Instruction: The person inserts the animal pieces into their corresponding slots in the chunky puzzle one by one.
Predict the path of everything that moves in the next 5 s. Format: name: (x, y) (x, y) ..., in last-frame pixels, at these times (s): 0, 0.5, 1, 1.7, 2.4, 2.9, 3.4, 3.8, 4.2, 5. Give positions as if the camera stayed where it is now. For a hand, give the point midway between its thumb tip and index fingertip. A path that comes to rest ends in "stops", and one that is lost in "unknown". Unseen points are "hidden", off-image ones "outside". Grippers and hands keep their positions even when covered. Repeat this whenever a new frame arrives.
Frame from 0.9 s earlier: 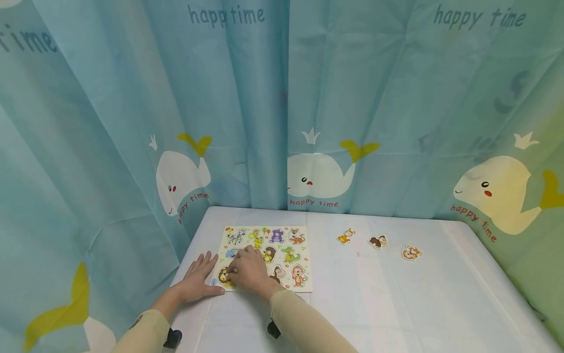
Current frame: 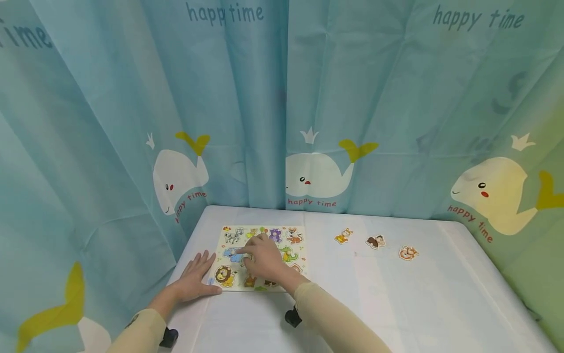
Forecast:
right hand: (240, 256) (262, 244) (293, 233) (331, 226) (349, 225) (349, 229) (348, 234) stops

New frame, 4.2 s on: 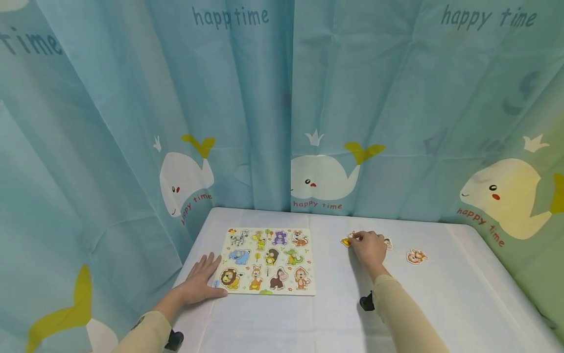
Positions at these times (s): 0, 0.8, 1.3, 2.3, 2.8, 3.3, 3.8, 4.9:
yellow kangaroo puzzle piece: (348, 239) (348, 239) (348, 239) (347, 239) (347, 239) (339, 236) (327, 237) (295, 253)
right hand: (354, 240) (353, 241) (354, 240) (353, 240) (352, 237) (344, 234) (330, 235) (297, 248)

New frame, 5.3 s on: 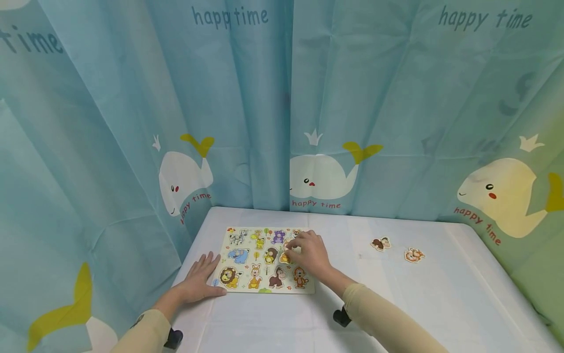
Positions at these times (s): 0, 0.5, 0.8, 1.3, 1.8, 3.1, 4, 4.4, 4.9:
yellow kangaroo puzzle piece: (285, 256) (272, 263) (264, 269) (257, 274) (255, 277) stops
right hand: (286, 252) (272, 259) (264, 264) (257, 270) (254, 276) (253, 278) (253, 277) (253, 277) (261, 269)

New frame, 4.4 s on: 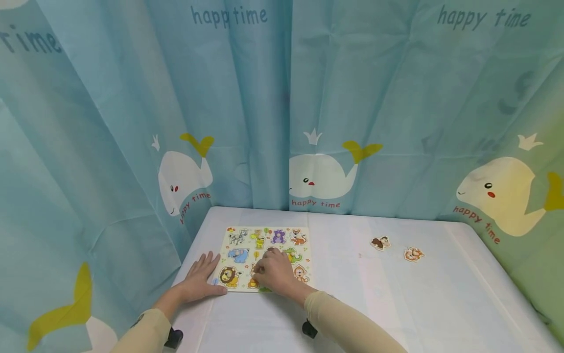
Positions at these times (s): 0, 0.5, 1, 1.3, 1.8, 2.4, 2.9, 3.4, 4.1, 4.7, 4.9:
right hand: (253, 277) (261, 269) (289, 252) (304, 245) (319, 242) (348, 241) (363, 243) (379, 245) (387, 245) stops

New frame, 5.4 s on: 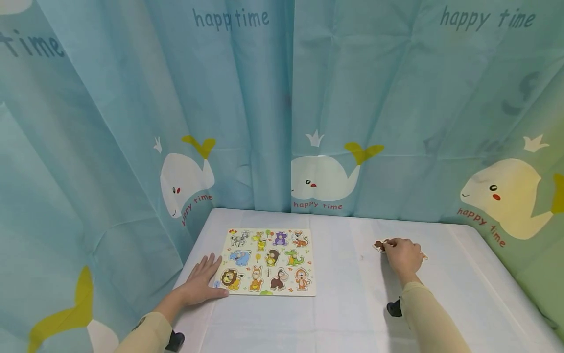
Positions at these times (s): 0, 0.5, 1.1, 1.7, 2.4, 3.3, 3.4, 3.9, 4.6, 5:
dark brown ostrich puzzle piece: (380, 245) (380, 245) (380, 245) (380, 245) (379, 245) (349, 240) (345, 241) (331, 245) (309, 258) (300, 265)
right hand: (390, 248) (389, 248) (389, 248) (389, 248) (388, 246) (354, 239) (350, 240) (334, 245) (312, 257) (303, 262)

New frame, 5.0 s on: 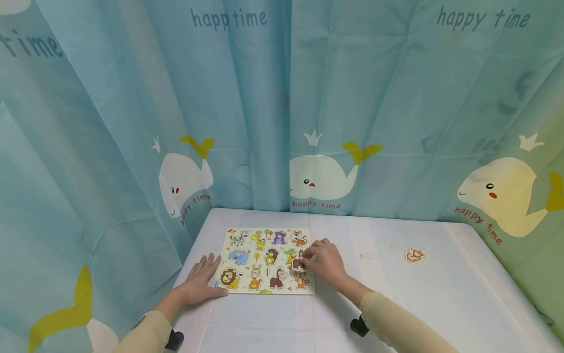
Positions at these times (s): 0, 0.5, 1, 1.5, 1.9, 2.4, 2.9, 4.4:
dark brown ostrich puzzle piece: (299, 264) (292, 269) (284, 275) (279, 279) stops
right hand: (302, 261) (294, 267) (286, 272) (281, 276) stops

